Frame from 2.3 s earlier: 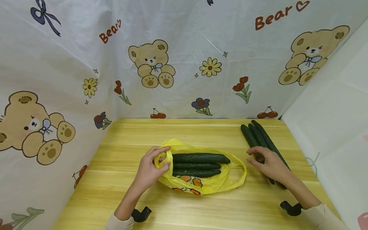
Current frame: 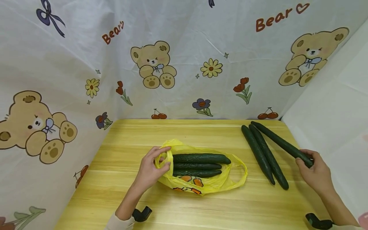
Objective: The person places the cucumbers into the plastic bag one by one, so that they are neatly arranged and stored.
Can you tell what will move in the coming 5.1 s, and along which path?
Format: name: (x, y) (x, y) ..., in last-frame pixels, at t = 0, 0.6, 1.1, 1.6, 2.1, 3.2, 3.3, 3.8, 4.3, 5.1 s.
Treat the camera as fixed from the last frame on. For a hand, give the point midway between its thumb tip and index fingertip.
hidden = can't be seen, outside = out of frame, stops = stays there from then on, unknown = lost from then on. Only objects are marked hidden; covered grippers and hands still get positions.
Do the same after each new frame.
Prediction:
long dark green cucumber: (283, 143) (286, 141) (288, 141) (286, 142) (282, 143) (274, 149) (273, 149) (264, 156) (251, 161) (228, 164)
right hand: (303, 157) (305, 153) (307, 153) (305, 153) (304, 155) (300, 160) (301, 161) (294, 166) (283, 169) (256, 166)

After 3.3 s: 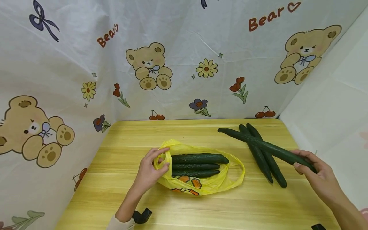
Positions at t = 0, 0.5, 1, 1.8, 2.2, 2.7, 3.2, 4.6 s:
long dark green cucumber: (269, 148) (260, 154) (247, 160) (224, 163) (209, 162) (201, 162) (196, 163) (200, 168)
right hand: (297, 159) (290, 163) (280, 167) (253, 165) (237, 162) (223, 160) (212, 161) (238, 157)

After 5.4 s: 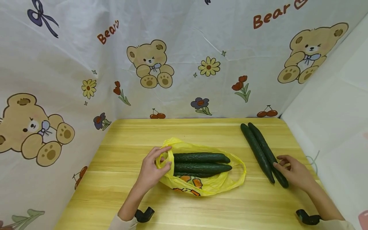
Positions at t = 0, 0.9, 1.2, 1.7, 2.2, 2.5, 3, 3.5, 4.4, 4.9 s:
dark green cucumber: (269, 154) (269, 145) (271, 143) (273, 140) (271, 138) (271, 140) (266, 141) (256, 145) (233, 158) (212, 160)
right hand: (279, 161) (283, 157) (287, 154) (289, 150) (289, 148) (290, 150) (286, 151) (276, 154) (256, 161) (236, 161)

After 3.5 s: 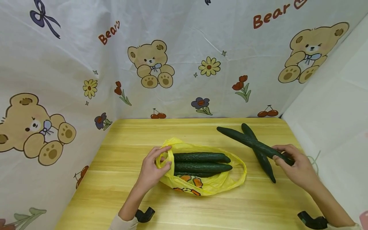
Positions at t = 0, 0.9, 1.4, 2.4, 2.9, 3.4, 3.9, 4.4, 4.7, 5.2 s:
dark green cucumber: (256, 144) (234, 157) (213, 160) (193, 158) (192, 158) (197, 159) (201, 160) stops
dark green cucumber: (259, 153) (259, 153) (259, 153) (259, 153) (259, 153) (259, 153) (259, 153) (259, 153) (256, 148) (255, 144)
right hand: (276, 154) (256, 161) (236, 160) (206, 157) (203, 157) (210, 159) (232, 156) (266, 156) (267, 161) (270, 160)

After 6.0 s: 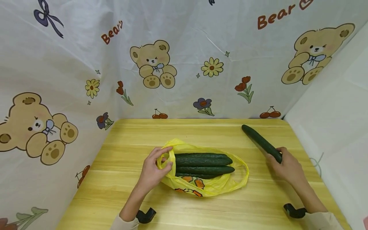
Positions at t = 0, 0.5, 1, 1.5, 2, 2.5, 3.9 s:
dark green cucumber: (263, 143) (264, 141) (265, 140) (261, 147) (251, 157) (231, 165) (193, 170)
right hand: (276, 153) (277, 150) (279, 150) (276, 155) (266, 162) (249, 169) (201, 170)

